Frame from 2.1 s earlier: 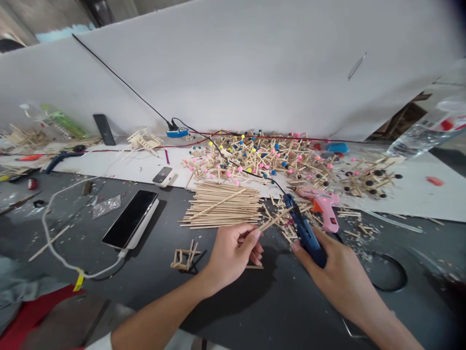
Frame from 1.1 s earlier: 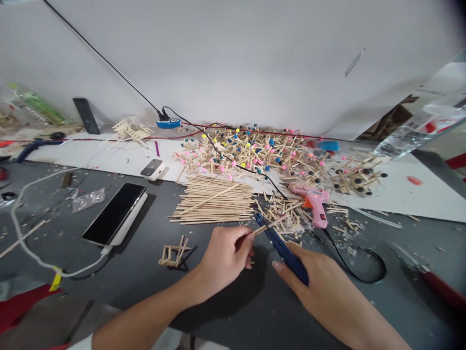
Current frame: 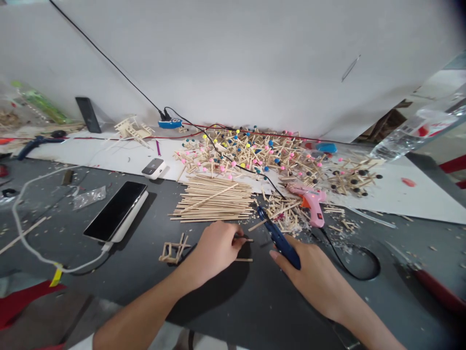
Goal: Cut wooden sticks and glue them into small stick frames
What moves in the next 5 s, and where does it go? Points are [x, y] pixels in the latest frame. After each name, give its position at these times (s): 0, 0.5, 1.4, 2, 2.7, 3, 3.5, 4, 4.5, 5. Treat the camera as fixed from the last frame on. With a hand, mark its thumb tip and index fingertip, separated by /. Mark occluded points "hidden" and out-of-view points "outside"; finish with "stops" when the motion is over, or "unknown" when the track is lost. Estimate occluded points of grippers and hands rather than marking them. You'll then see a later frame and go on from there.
blue hand cutter: [280, 241] [273, 245] [275, 249] [275, 247] stops
wooden stick: [264, 223] [270, 217] [272, 219] [273, 217] [271, 216] stops
left hand: [245, 239]/[244, 242] [251, 232]/[249, 244] [251, 224]/[244, 244] [251, 229]/[255, 232] [252, 227]/[246, 243] [250, 224]/[243, 241] [251, 228]/[249, 237] [252, 228]/[250, 237] [253, 230]/[251, 239] [252, 223]/[250, 242]
right hand: [275, 247]/[276, 252] [270, 257]/[268, 256] [268, 262]/[269, 263] [266, 258]/[266, 258] [265, 255]/[266, 259] [265, 260]/[267, 265] [266, 259]/[267, 264] [267, 257]/[266, 261] [268, 256]/[266, 257] [264, 259]/[265, 264]

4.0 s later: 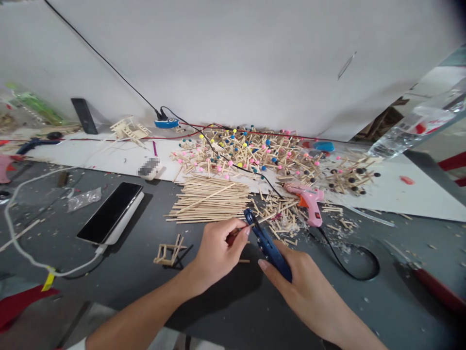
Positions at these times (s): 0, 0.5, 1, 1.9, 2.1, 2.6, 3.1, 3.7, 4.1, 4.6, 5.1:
blue hand cutter: [269, 248] [268, 247] [267, 248] [269, 248] [270, 248] [267, 247] [268, 249] [269, 249] [267, 244] [309, 232] [312, 231]
left hand: [247, 229]/[246, 238] [249, 230]/[247, 240] [247, 224]/[246, 243] [248, 229]/[247, 240] [249, 230]/[248, 241] [249, 229]/[243, 245] [248, 228]/[244, 243] [250, 232]/[248, 242] [250, 231]/[250, 242] [247, 241]/[250, 242] [247, 228]/[251, 232]
right hand: [263, 259]/[263, 263] [265, 257]/[262, 258] [260, 261]/[262, 266] [262, 261]/[265, 267] [262, 259]/[262, 261] [263, 257]/[263, 261] [259, 264]/[264, 266] [261, 257]/[261, 262] [260, 253]/[262, 257] [289, 231]/[291, 235] [292, 231]/[292, 238]

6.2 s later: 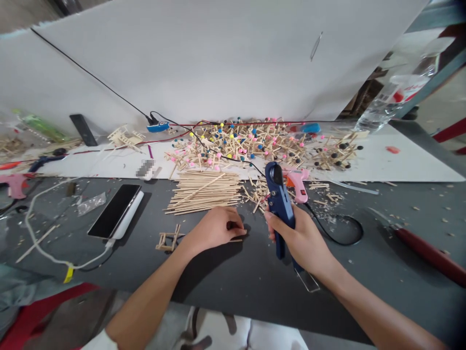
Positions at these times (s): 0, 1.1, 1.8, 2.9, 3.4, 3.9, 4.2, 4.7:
blue hand cutter: [281, 207] [293, 197] [279, 197] [282, 191] [269, 201] [256, 210] [269, 207] [279, 205]
left hand: [246, 231]/[244, 233] [250, 208]/[249, 211] [244, 214]/[244, 216] [243, 222]/[237, 225] [203, 191]/[206, 187] [200, 186]/[206, 183] [210, 185]/[199, 170] [227, 191]/[213, 185]
right hand: [265, 212]/[268, 216] [278, 199]/[278, 204] [263, 208]/[267, 205] [278, 203]/[280, 190] [272, 216]/[270, 195] [263, 224]/[258, 206] [256, 220]/[260, 215] [260, 215]/[265, 206]

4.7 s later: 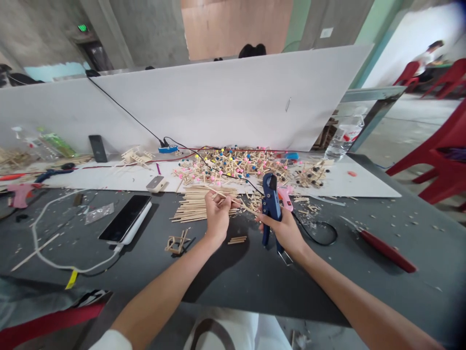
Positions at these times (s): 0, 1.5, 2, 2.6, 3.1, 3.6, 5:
blue hand cutter: [271, 206] [279, 206] [279, 206] [279, 207] [278, 207] [274, 208] [281, 203]
long wooden stick: [229, 198] [221, 202] [219, 200] [221, 187] [213, 185] [220, 195] [237, 199]
left hand: [232, 195]/[220, 192] [217, 196]/[218, 199] [222, 215]/[226, 217] [222, 208]/[233, 207] [219, 194]/[223, 190] [222, 193]/[218, 195] [231, 194]/[227, 197]
right hand: [258, 214]/[261, 209] [265, 208]/[267, 206] [266, 208]/[267, 206] [265, 208]/[267, 205] [263, 210]/[266, 206] [261, 212]/[263, 209] [265, 208]/[268, 205]

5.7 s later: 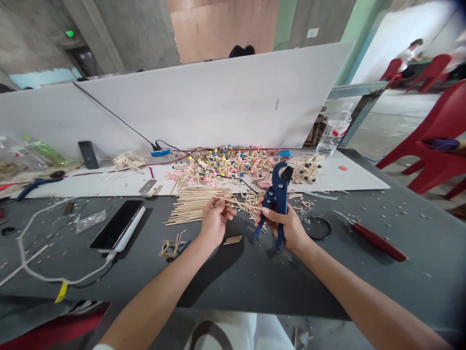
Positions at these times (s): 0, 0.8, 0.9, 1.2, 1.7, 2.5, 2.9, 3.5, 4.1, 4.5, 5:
blue hand cutter: [277, 199] [262, 205] [261, 206] [263, 204] [269, 201] [283, 191] [283, 190] [286, 190] [285, 191] [275, 195] [264, 201]
long wooden stick: [238, 203] [247, 220] [248, 221] [252, 223] [257, 208] [264, 207] [263, 206] [264, 206] [268, 198] [253, 179] [257, 178]
short wooden stick piece: hidden hidden hidden hidden [237, 235] [246, 218] [249, 221] [252, 223] [254, 224] [242, 202] [240, 201]
left hand: [229, 196]/[225, 199] [248, 209]/[245, 214] [249, 210]/[245, 214] [246, 212]/[241, 217] [239, 237]/[235, 238] [257, 218]/[251, 227] [259, 220]/[251, 227] [259, 220]/[253, 228] [261, 223]/[254, 227] [246, 206]/[242, 212] [242, 205]/[242, 211]
right hand: [262, 208]/[262, 200] [249, 222]/[252, 216] [248, 223]/[253, 218] [252, 221]/[254, 215] [256, 215]/[258, 209] [263, 204]/[267, 204] [262, 204]/[268, 203] [264, 203]/[268, 203] [264, 202]/[267, 203] [261, 204]/[264, 202] [260, 212]/[263, 212]

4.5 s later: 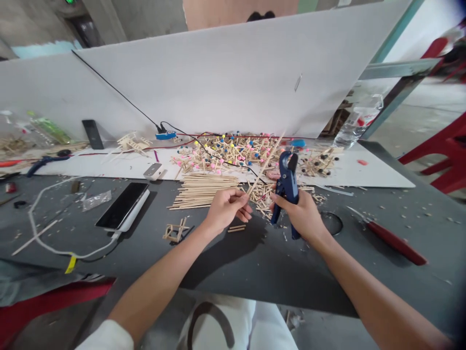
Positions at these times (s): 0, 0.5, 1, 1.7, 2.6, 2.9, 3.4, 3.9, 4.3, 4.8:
blue hand cutter: [287, 186] [274, 191] [267, 199] [262, 204] stops
long wooden stick: [265, 166] [269, 166] [269, 173] [267, 179] [264, 186] [265, 186] [265, 186] [266, 184] [269, 177] [268, 179]
short wooden stick piece: [250, 191] [249, 189] [248, 194] [243, 199] [242, 201] [243, 201] [242, 201] hidden hidden hidden
left hand: [254, 195]/[249, 201] [251, 194]/[250, 200] [250, 197]/[249, 208] [245, 202]/[242, 214] [247, 204]/[244, 212] [246, 204]/[245, 210] [243, 203]/[243, 210] [246, 205]/[241, 207] [245, 196]/[241, 209] [246, 192]/[237, 208]
right hand: [271, 194]/[273, 193] [268, 202]/[272, 203] [265, 212]/[269, 212] [260, 215]/[268, 219] [262, 219]/[265, 218] [261, 219]/[265, 218] [260, 219]/[265, 219] [259, 217]/[261, 218] [258, 215]/[262, 216] [258, 215]/[263, 220]

